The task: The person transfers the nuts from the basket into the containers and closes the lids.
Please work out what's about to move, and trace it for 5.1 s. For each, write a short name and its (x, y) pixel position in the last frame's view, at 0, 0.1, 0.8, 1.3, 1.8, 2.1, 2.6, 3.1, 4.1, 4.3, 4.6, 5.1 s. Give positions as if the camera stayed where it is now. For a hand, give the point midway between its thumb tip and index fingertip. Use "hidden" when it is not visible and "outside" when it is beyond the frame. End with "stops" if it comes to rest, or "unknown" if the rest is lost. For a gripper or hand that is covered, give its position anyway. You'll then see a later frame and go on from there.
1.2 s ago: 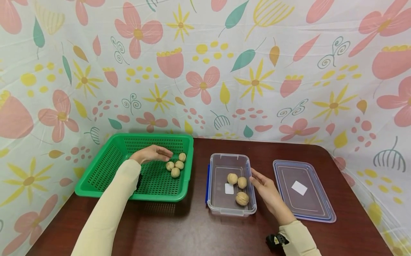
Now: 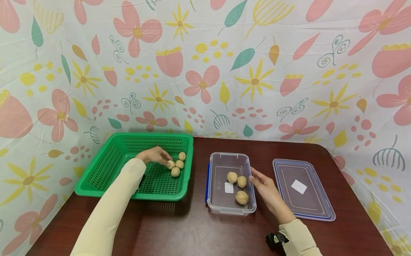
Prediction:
walnut: (171, 164) (171, 164) (171, 157) (172, 150) (181, 141) (188, 137) (206, 135) (224, 144) (236, 174) (236, 179) (235, 182) (235, 186)
left hand: (178, 163) (179, 163) (178, 156) (178, 149) (187, 140) (194, 135) (211, 133) (230, 143) (243, 173) (244, 177) stops

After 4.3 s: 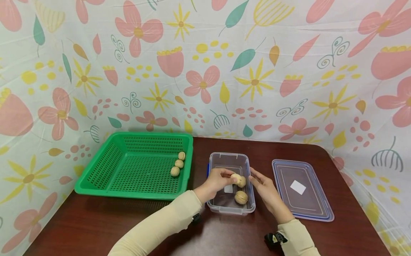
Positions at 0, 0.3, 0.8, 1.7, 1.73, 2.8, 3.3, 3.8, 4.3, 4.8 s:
walnut: (179, 164) (179, 164) (179, 164) (179, 164) (179, 164) (179, 164) (179, 164) (179, 164) (178, 164) (178, 155)
left hand: (243, 177) (242, 181) (242, 180) (228, 145) (226, 142) (186, 148) (184, 159) (185, 163) (185, 163) (184, 154)

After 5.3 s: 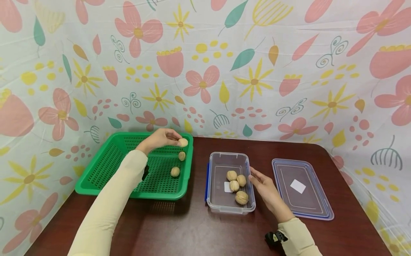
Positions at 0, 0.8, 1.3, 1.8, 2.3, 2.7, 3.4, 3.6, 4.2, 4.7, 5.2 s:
walnut: (183, 142) (212, 134) (234, 140) (241, 151) (240, 161) (239, 168) stops
left hand: (188, 142) (217, 134) (240, 140) (246, 150) (246, 160) (246, 161) (239, 140) (230, 131) (201, 127) (188, 138) (185, 150)

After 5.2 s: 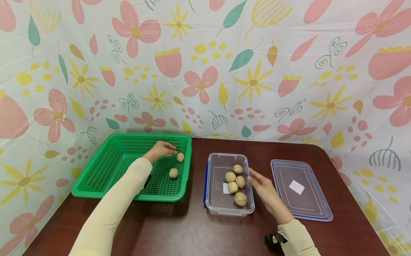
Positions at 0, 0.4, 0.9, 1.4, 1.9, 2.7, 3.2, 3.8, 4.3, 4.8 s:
walnut: (180, 157) (180, 157) (180, 158) (179, 153) (179, 140) (211, 143) (221, 152) (228, 155) (218, 168) (218, 168)
left hand: (184, 151) (187, 155) (188, 157) (186, 151) (185, 138) (218, 141) (227, 151) (234, 154) (234, 149) (213, 138)

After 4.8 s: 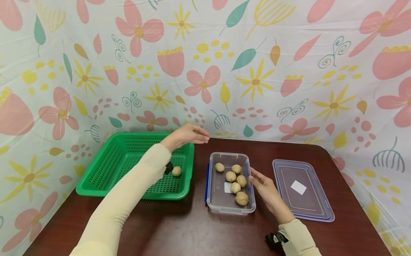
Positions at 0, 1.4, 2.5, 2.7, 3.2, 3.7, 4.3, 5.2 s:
walnut: (177, 171) (177, 171) (177, 161) (178, 157) (187, 148) (206, 147) (232, 167) (234, 189)
left hand: (215, 137) (184, 167) (184, 161) (185, 157) (193, 148) (211, 146) (237, 165) (240, 189)

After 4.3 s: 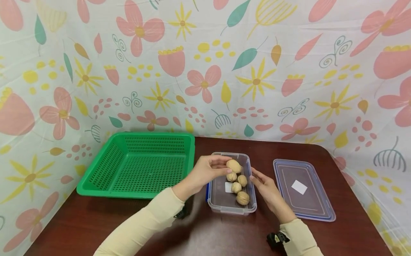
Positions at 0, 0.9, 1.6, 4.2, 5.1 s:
walnut: (233, 166) (235, 189) (219, 202) stops
clear lid with blue rim: (303, 189) (303, 189) (303, 189) (300, 170) (259, 147)
left hand: (238, 165) (241, 188) (248, 185) unknown
right hand: (257, 172) (257, 172) (273, 168) (330, 171) (291, 149)

